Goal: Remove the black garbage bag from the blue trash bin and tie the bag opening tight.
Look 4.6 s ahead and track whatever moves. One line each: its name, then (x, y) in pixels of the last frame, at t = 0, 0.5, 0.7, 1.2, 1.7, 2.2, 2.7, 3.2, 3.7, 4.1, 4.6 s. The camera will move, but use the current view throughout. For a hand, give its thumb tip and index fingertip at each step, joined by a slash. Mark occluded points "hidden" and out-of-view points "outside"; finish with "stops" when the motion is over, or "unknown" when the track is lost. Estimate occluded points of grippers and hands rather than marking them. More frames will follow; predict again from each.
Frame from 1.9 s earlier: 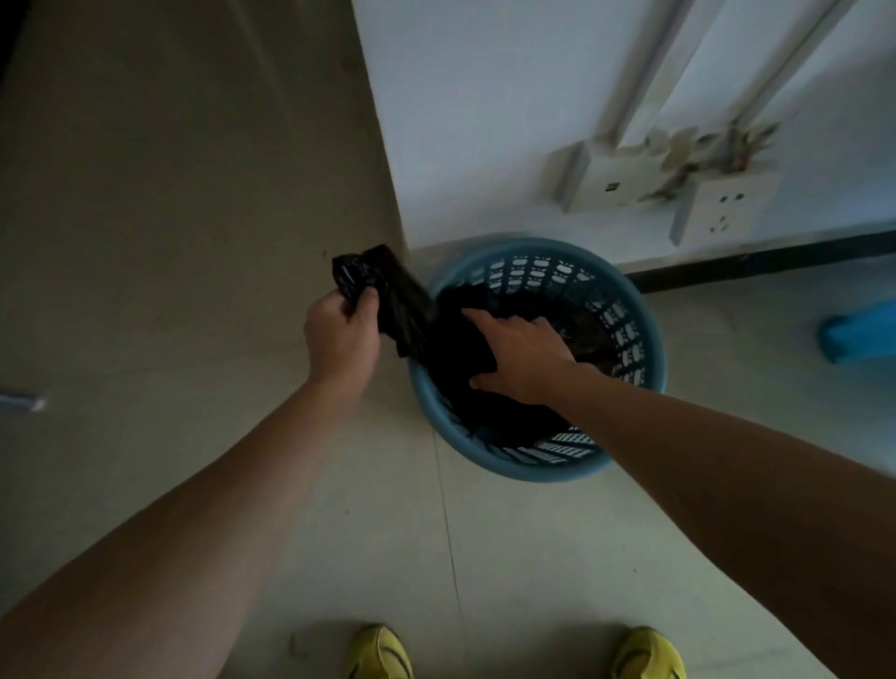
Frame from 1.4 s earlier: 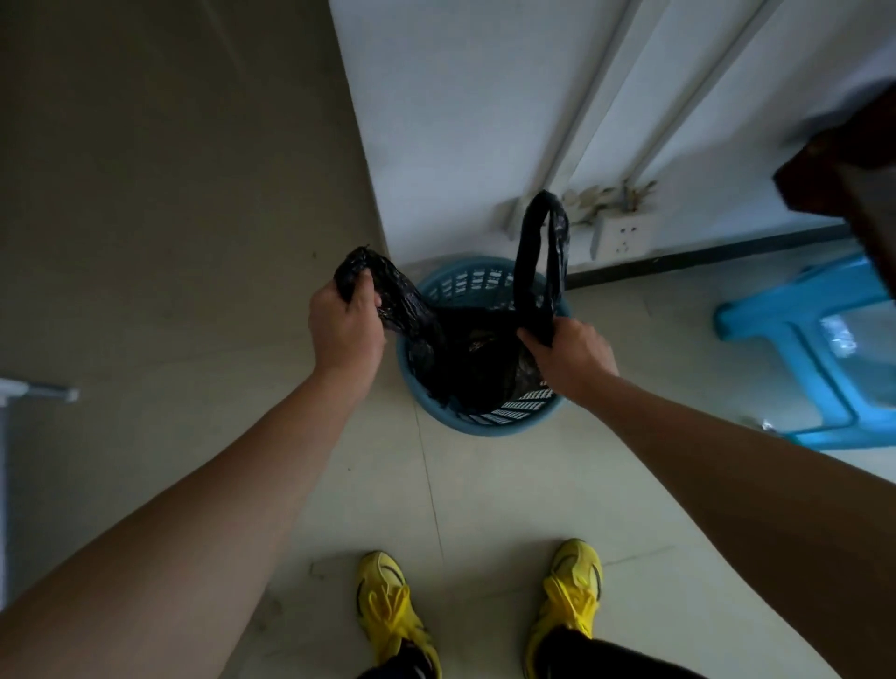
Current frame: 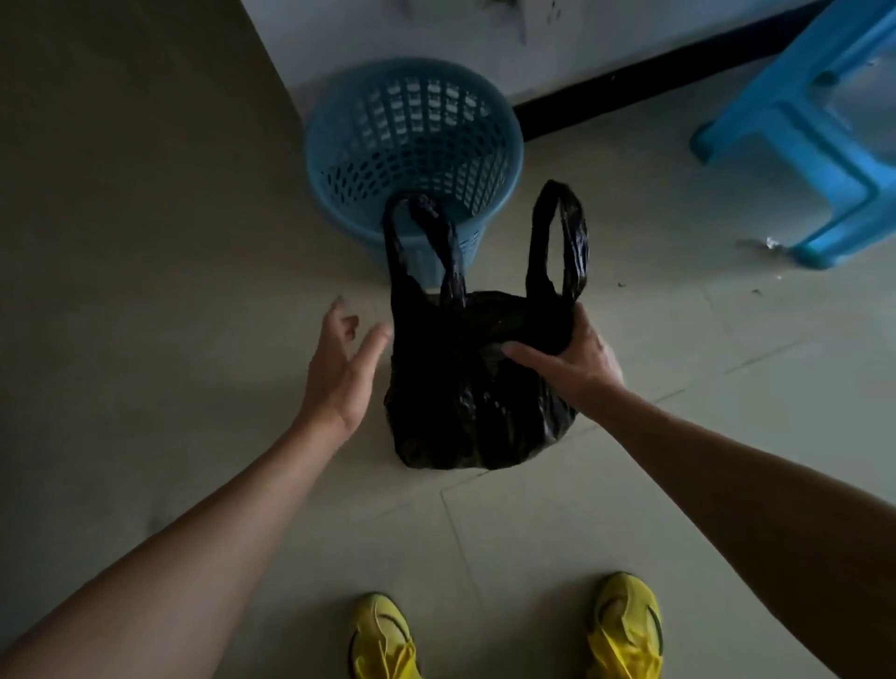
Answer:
black garbage bag: (469, 385) (490, 394) (488, 385) (487, 373) (466, 380) (462, 389) (483, 379) (478, 396) (468, 404) (486, 401) (445, 406)
left hand: (383, 320)/(342, 296) (461, 363)/(459, 341) (438, 352)/(430, 360) (475, 339)/(492, 329) (461, 345)/(465, 339) (475, 284)/(485, 293) (473, 307)/(455, 331) (463, 334)/(455, 334) (454, 334)/(436, 341) (473, 353)/(468, 355) (453, 336)/(451, 340)
right hand: (506, 345)/(548, 316) (534, 302)/(544, 297) (551, 278)/(549, 284) (558, 271)/(546, 285) (514, 285)/(514, 292) (529, 237)/(521, 251) (523, 273)/(517, 292) (493, 268)/(489, 291) (478, 304)/(466, 309) (484, 285)/(485, 294) (480, 371)/(479, 375)

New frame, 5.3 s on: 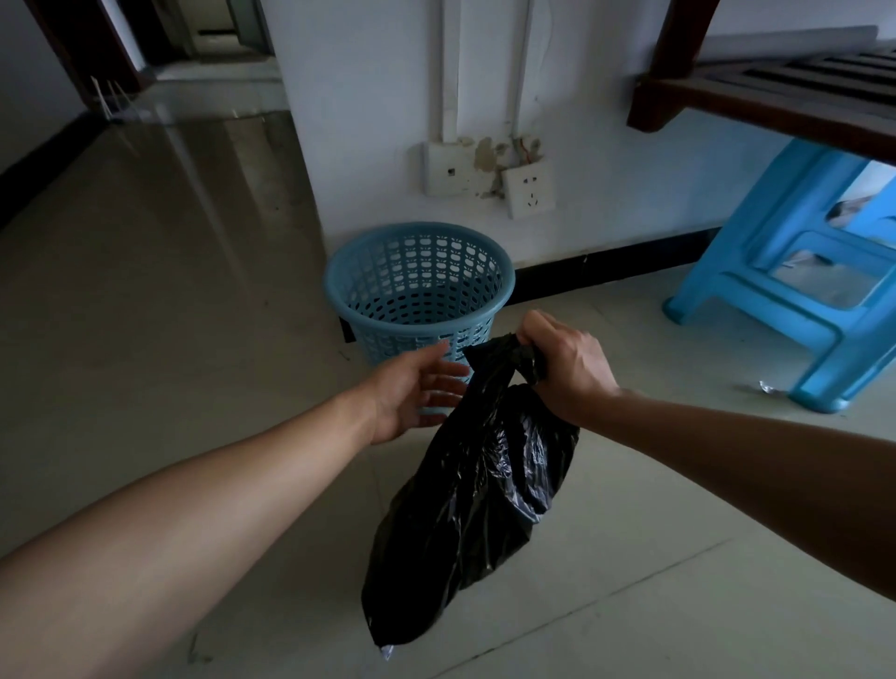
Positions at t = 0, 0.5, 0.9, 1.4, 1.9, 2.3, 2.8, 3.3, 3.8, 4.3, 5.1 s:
black garbage bag: (469, 490) (466, 503) (475, 448) (486, 458) (471, 478) (463, 473) (483, 477) (497, 513) (491, 527) (505, 532) (428, 521)
left hand: (452, 348)/(467, 381) (437, 378)/(438, 385) (382, 332)/(398, 324) (416, 355)/(411, 360) (433, 447)/(406, 464) (411, 426)/(411, 434) (426, 427)/(428, 440) (412, 369)/(409, 353) (426, 407)/(425, 383) (406, 382)/(407, 375) (428, 457)/(430, 463)
right hand: (527, 355)/(530, 348) (510, 351)/(519, 363) (584, 309)/(575, 328) (613, 291)/(603, 317) (565, 333)/(560, 364) (504, 376)/(518, 393) (475, 345)/(465, 354) (482, 425)/(483, 430) (468, 421)/(477, 434) (487, 420)/(507, 450) (477, 427)/(472, 432)

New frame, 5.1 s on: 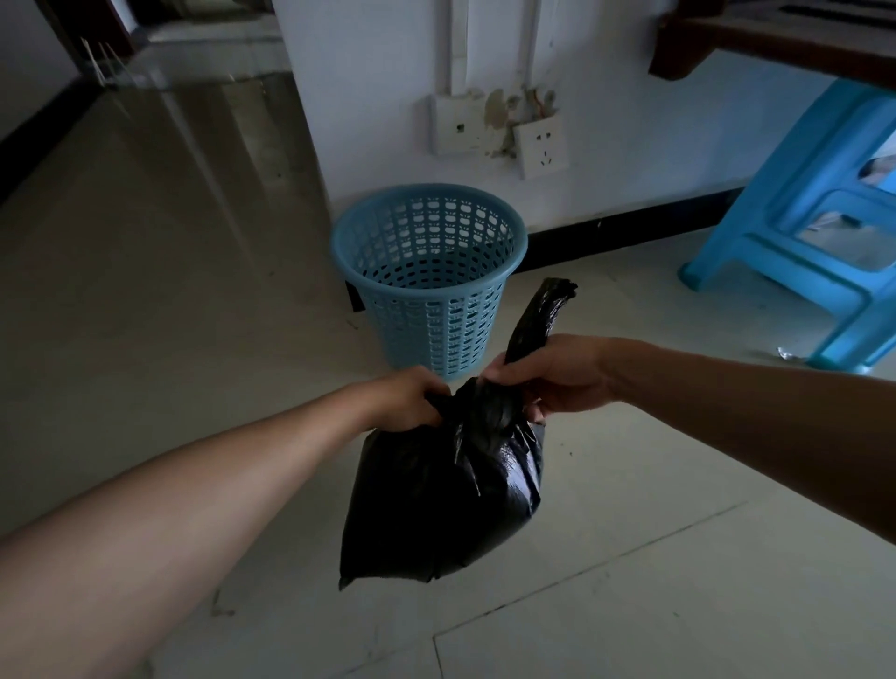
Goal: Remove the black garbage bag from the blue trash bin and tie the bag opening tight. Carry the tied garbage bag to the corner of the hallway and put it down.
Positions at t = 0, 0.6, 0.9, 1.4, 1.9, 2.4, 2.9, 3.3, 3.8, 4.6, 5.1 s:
black garbage bag: (441, 483) (485, 469) (435, 501) (454, 508) (470, 521) (494, 501) (491, 487) (468, 452) (474, 475) (467, 450) (457, 430)
left hand: (440, 422)/(443, 427) (474, 410)/(472, 411) (436, 463)/(437, 451) (518, 415)/(519, 407) (521, 403)/(541, 392) (521, 405)/(514, 391) (483, 382)/(487, 391) (490, 366)/(486, 347) (482, 399)/(486, 384) (430, 385)/(436, 382) (372, 429)/(379, 434)
right hand: (490, 389)/(486, 395) (526, 340)/(523, 339) (508, 388)/(518, 391) (568, 368)/(568, 380) (572, 376)/(569, 387) (562, 375)/(559, 384) (541, 377)/(536, 391) (562, 357)/(556, 369) (552, 355)/(547, 367) (568, 330)/(561, 340) (526, 338)/(531, 334)

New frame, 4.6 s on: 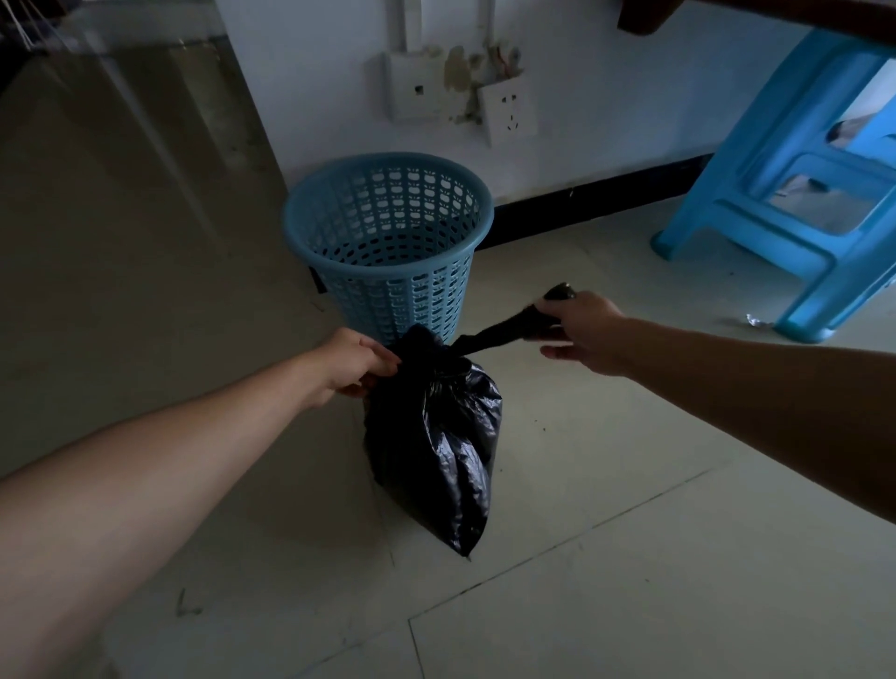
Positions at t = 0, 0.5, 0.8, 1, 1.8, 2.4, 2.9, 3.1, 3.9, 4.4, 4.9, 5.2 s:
black garbage bag: (434, 434) (426, 432) (418, 391) (475, 341) hidden hidden hidden hidden hidden hidden hidden hidden
left hand: (394, 369)/(400, 366) (335, 417)/(344, 422) (270, 405)/(268, 439) (201, 262)/(213, 285) unknown
right hand: (535, 306)/(528, 317) (491, 316)/(497, 312) (453, 321)/(455, 308) (515, 199)/(495, 214) unknown

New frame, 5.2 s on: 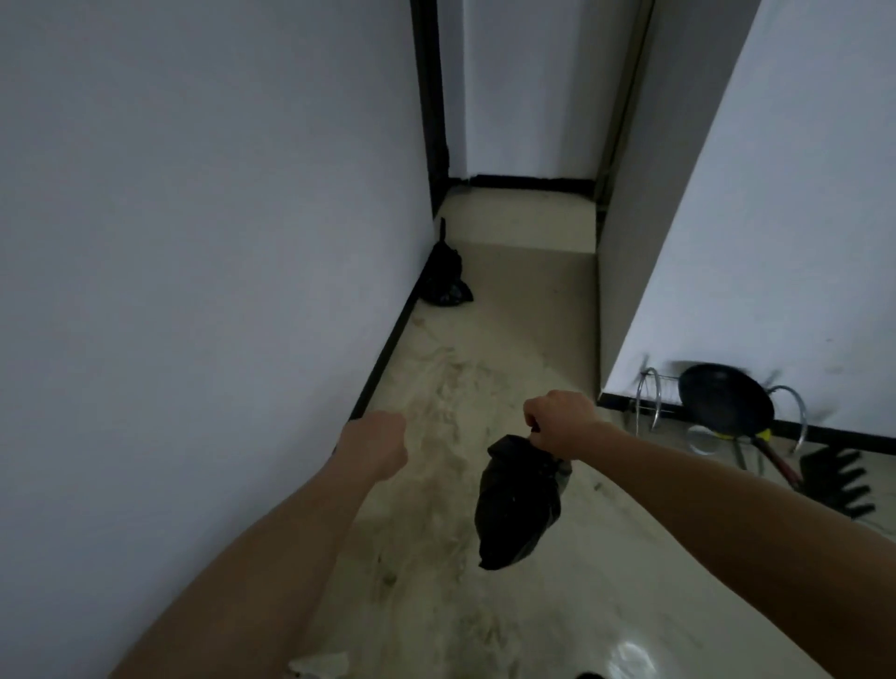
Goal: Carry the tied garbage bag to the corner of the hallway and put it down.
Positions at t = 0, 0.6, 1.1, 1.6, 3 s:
black garbage bag: (519, 500) (496, 290) (470, 240) (440, 234) (430, 293)
left hand: (397, 437)/(392, 438) (430, 254)/(428, 252) (413, 219)/(414, 223) (407, 220)/(408, 226) (404, 281)/(403, 277)
right hand: (533, 431)/(533, 423) (496, 256)/(494, 257) (473, 215)/(473, 217) (441, 216)/(439, 218) (421, 242)/(421, 241)

